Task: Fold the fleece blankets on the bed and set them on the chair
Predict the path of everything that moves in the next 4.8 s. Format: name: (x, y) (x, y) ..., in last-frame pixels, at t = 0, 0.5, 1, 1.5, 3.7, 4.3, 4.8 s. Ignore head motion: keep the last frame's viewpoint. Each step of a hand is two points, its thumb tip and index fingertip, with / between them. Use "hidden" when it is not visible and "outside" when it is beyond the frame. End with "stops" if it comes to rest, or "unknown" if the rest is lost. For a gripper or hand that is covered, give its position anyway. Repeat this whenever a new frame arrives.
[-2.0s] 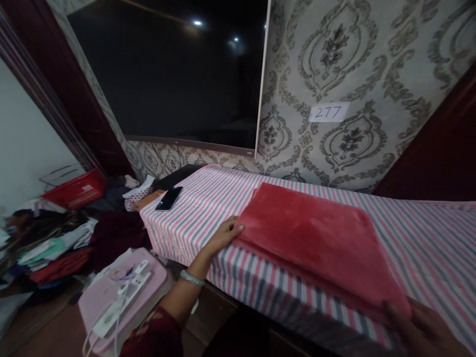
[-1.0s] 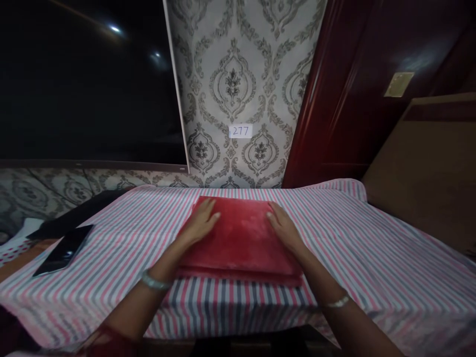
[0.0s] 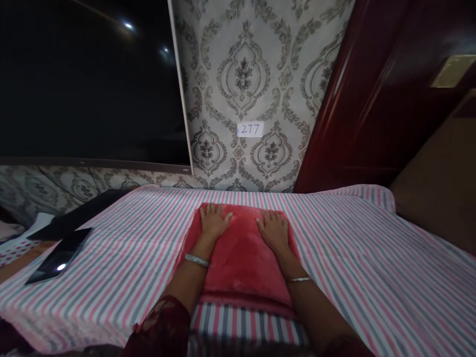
folded red fleece blanket: (240, 251) (240, 251) (240, 251) (240, 251) (239, 273) stops
left hand: (231, 213)/(219, 205) (223, 221)/(215, 210) (220, 241)/(217, 223) (225, 256)/(223, 232) (206, 209)/(202, 208) (226, 231)/(220, 218) (213, 224)/(208, 215)
right hand: (259, 219)/(262, 211) (259, 223)/(265, 212) (266, 239)/(268, 224) (259, 268)/(258, 244) (281, 213)/(279, 214) (257, 229)/(259, 220) (266, 227)/(268, 218)

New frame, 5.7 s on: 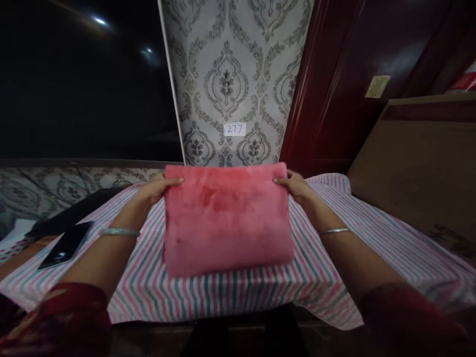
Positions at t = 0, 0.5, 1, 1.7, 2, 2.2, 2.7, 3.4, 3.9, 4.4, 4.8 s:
folded red fleece blanket: (228, 216) (231, 231) (227, 231) stops
left hand: (187, 182)/(183, 179) (169, 256)/(175, 242) (221, 202)/(217, 190) (209, 200)/(204, 196) (197, 196)/(196, 199) (195, 206)/(198, 202) (199, 205)/(199, 202) (191, 200)/(193, 198) (216, 216)/(213, 204) (215, 218)/(213, 206) (225, 263)/(230, 242)
right hand: (271, 182)/(273, 174) (293, 254)/(282, 244) (248, 198)/(252, 188) (242, 207)/(246, 201) (242, 207)/(246, 201) (242, 207)/(246, 201) (242, 208)/(246, 201) (242, 207)/(246, 201) (248, 202)/(251, 198) (252, 208)/(255, 201) (247, 255)/(244, 236)

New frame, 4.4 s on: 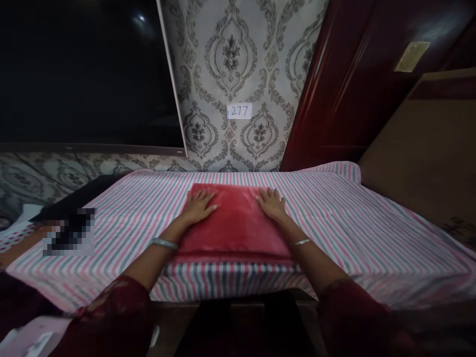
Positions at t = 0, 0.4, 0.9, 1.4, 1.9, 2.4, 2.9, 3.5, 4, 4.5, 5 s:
left hand: (218, 206)/(215, 193) (228, 251)/(233, 230) (240, 251)/(244, 231) (242, 259)/(248, 240) (250, 269)/(254, 246) (250, 269)/(253, 246) (220, 260)/(219, 234) (221, 262)/(219, 234) (259, 261)/(263, 237) (276, 272)/(278, 243) (261, 247)/(272, 238)
right hand: (257, 196)/(259, 190) (250, 243)/(247, 225) (250, 242)/(244, 227) (250, 235)/(241, 225) (232, 206)/(226, 195) (233, 200)/(229, 190) (202, 224)/(190, 212) (199, 195)/(196, 187) (249, 215)/(239, 206) (248, 193)/(244, 188) (240, 211)/(231, 203)

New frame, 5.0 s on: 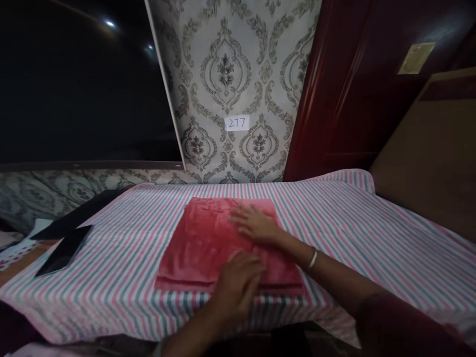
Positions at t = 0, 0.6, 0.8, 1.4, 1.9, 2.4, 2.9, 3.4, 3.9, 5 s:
left hand: (256, 276)/(270, 265) (236, 219)/(243, 208) (233, 210)/(235, 202) (210, 259)/(216, 235) (196, 281)/(203, 248) (170, 276)/(187, 255) (157, 237)/(163, 221) (186, 180)/(182, 171) (221, 216)/(217, 205) (248, 284)/(262, 261)
right hand: (237, 230)/(228, 220) (228, 266)/(213, 250) (228, 264)/(214, 248) (228, 263)/(214, 252) (286, 290)/(281, 259) (296, 285)/(280, 260) (306, 245)/(298, 227) (285, 178)/(285, 174) (246, 215)/(247, 205) (247, 239)/(235, 230)

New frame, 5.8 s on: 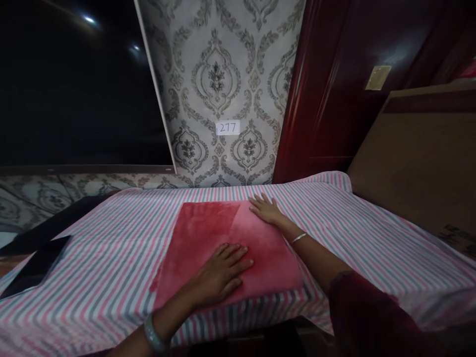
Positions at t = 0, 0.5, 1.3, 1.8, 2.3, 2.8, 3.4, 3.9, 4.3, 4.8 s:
left hand: (241, 286)/(253, 265) (241, 237)/(247, 226) (203, 215)/(201, 203) (208, 216)/(203, 207) (200, 214)/(194, 208) (225, 259)/(218, 237) (218, 251)/(213, 230) (212, 254)/(208, 234) (221, 239)/(219, 220) (207, 218)/(207, 208)
right hand: (249, 207)/(248, 199) (226, 251)/(217, 239) (225, 251)/(216, 236) (244, 211)/(245, 203) (252, 208)/(252, 204) (229, 252)/(222, 237) (271, 225)/(269, 215) (245, 221)/(243, 210) (226, 231)/(220, 219) (219, 244)/(211, 232)

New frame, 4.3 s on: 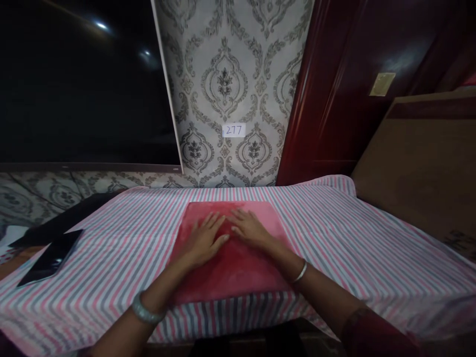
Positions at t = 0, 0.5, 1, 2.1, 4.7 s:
left hand: (227, 236)/(225, 218) (212, 216)/(212, 207) (218, 241)/(221, 223) (194, 230)/(194, 236) (233, 206)/(230, 197)
right hand: (231, 229)/(225, 218) (224, 242)/(216, 230) (230, 241)/(223, 228) (273, 231)/(271, 238) (275, 260)/(291, 236)

